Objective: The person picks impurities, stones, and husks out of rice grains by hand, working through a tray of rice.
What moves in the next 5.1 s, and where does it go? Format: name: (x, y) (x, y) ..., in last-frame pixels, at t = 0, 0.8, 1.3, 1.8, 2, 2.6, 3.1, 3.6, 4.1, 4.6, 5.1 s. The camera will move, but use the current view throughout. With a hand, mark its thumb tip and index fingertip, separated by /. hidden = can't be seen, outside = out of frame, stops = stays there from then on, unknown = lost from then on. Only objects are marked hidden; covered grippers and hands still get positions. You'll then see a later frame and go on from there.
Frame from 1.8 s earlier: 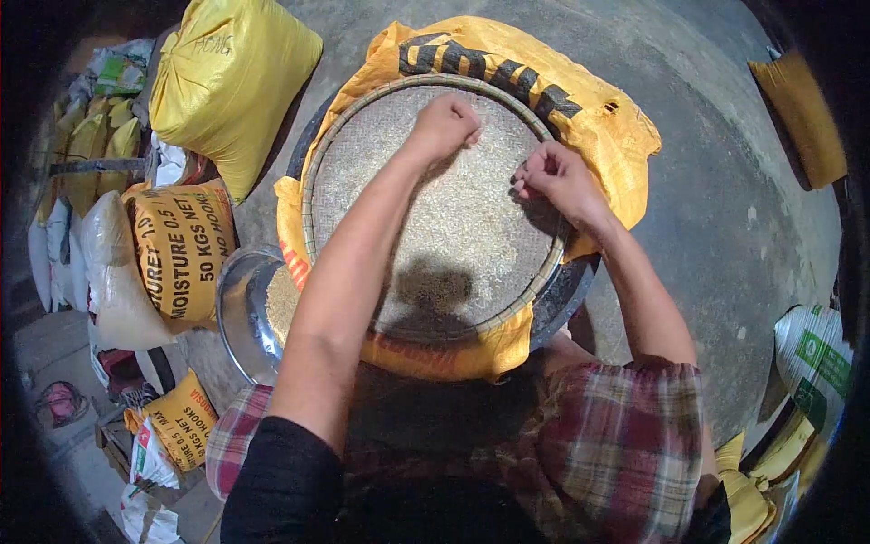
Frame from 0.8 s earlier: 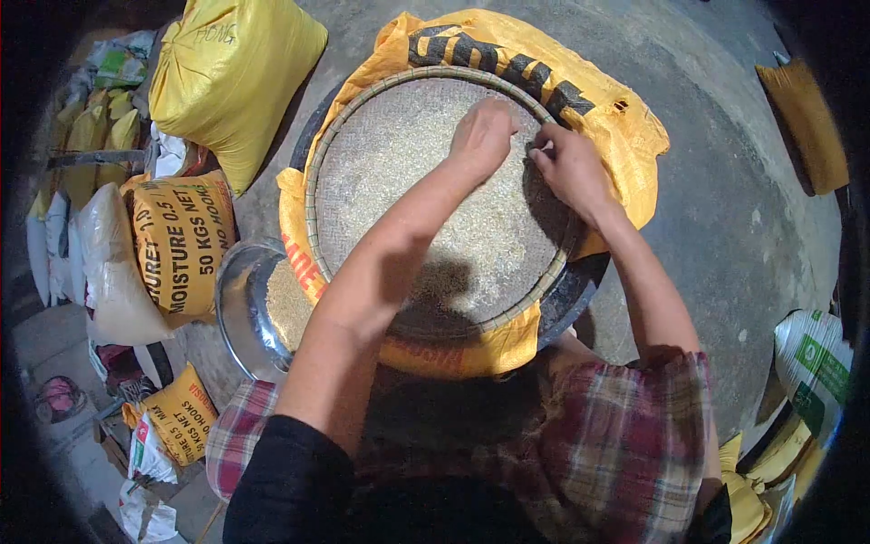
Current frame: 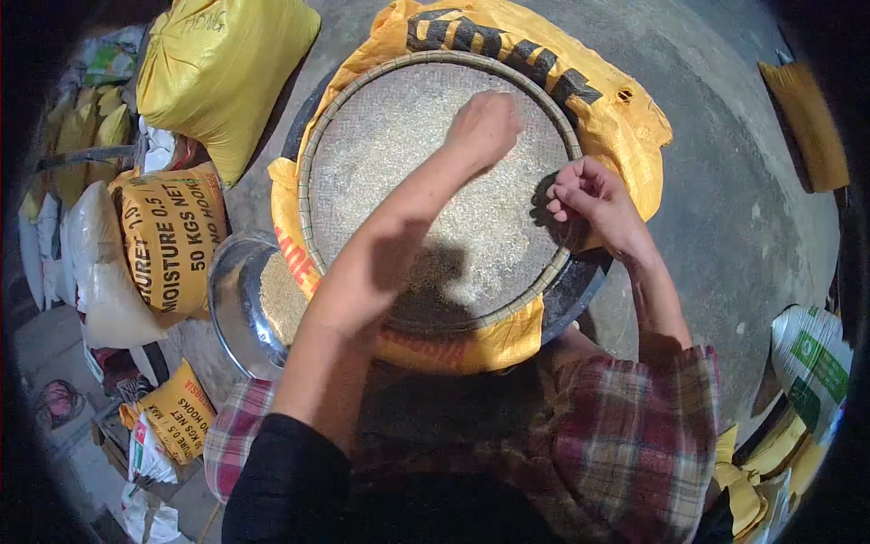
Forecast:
left hand: (519, 122)/(507, 117) (483, 168)/(476, 171) (503, 200)/(491, 194) (478, 220)/(505, 224) (421, 288)/(423, 300) (324, 218)/(317, 223) (356, 146)/(349, 145) (370, 127)/(360, 129) (446, 172)/(441, 172) (523, 218)/(525, 208) (368, 144)/(357, 140)
right hand: (560, 187)/(562, 181) (521, 197)/(531, 184) (521, 192)/(525, 183) (506, 236)/(498, 220) (550, 178)/(546, 170) (542, 186)/(539, 179) (540, 190)/(541, 188) (535, 189)/(529, 189) (523, 183)/(505, 187) (535, 181)/(513, 188) (534, 194)/(515, 202)

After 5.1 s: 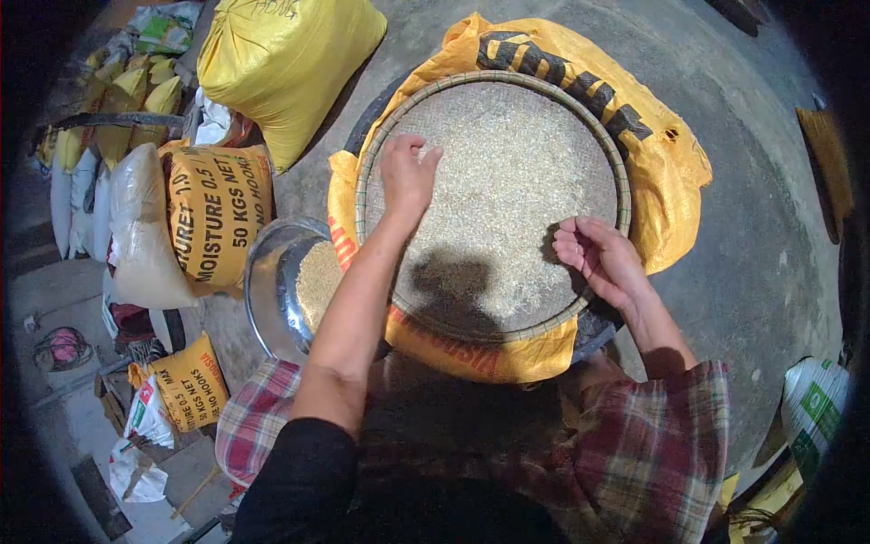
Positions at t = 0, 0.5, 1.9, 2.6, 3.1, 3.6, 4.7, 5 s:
left hand: (430, 150)/(420, 146) (568, 239)/(573, 228) (578, 193)/(575, 184) (533, 254)/(525, 247) (514, 218)/(508, 208) (526, 172)/(529, 164) (531, 145)/(518, 142) (548, 167)/(539, 159)
right hand: (582, 219)/(564, 225) (577, 216)/(555, 219) (581, 230)/(586, 226) (558, 231)/(566, 227) (573, 222)/(574, 224) (545, 233)/(550, 229) (556, 162)/(562, 158) (579, 174)/(581, 174)

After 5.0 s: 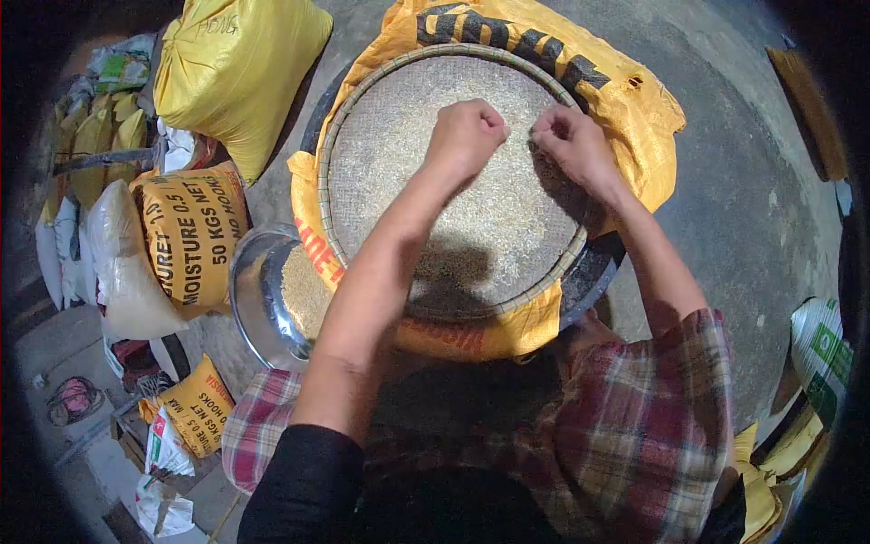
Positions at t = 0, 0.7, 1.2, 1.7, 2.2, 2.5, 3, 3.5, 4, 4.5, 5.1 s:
pile of rice grains: (470, 188) (470, 188) (470, 188) (470, 188) (470, 188) (470, 188) (470, 188) (470, 188) (449, 185) (456, 191) (456, 191)
left hand: (505, 131)/(495, 125) (510, 135)/(493, 138) (516, 113)/(505, 113) (509, 116)/(502, 115) (509, 146)/(498, 142) (495, 140)/(493, 141) (458, 208)/(469, 213) (310, 304)/(296, 301) (377, 235)/(371, 212) (383, 178)/(389, 159) (392, 217)/(389, 208)
right hand: (539, 134)/(541, 134) (539, 149)/(546, 148) (544, 141)/(549, 143) (535, 151)/(539, 147) (518, 123)/(519, 117) (551, 134)/(556, 136) (494, 196)/(497, 186) (483, 210)/(477, 202) (475, 221)/(447, 210) (503, 148)/(484, 132) (535, 192)/(525, 182)

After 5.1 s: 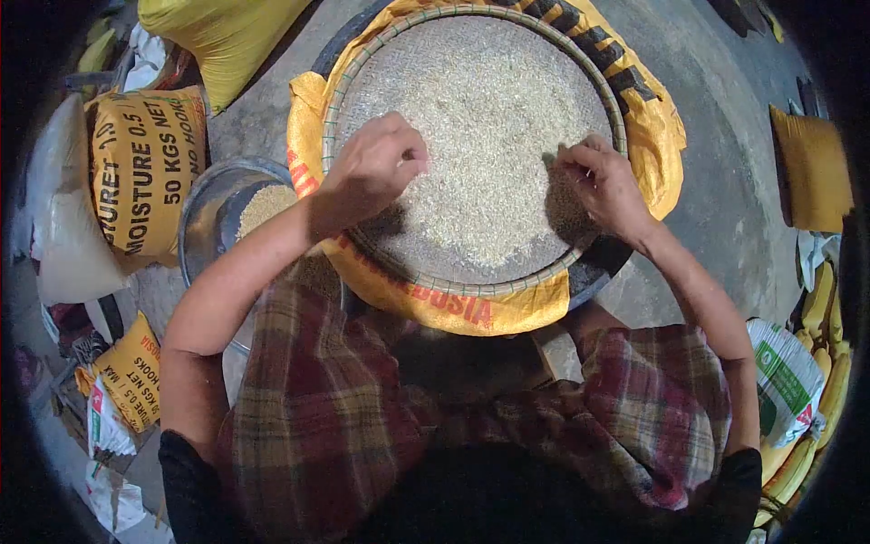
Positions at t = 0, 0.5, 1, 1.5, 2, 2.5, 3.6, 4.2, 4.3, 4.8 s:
left hand: (422, 169)/(420, 158) (443, 150)/(444, 139) (437, 123)/(436, 106) (433, 126)/(439, 111) (467, 143)/(476, 126) (491, 120)/(500, 95) (487, 68)/(480, 66) (466, 65)/(467, 63) (468, 66)/(465, 63) (460, 43)/(461, 44)
right hand: (572, 176)/(564, 165) (518, 162)/(521, 152) (513, 168)/(511, 160) (496, 126)/(489, 104) (563, 103)/(554, 82) (519, 125)/(512, 106) (535, 68)/(542, 65) (500, 81)/(502, 75) (499, 81)/(502, 78) (483, 68)/(486, 62)

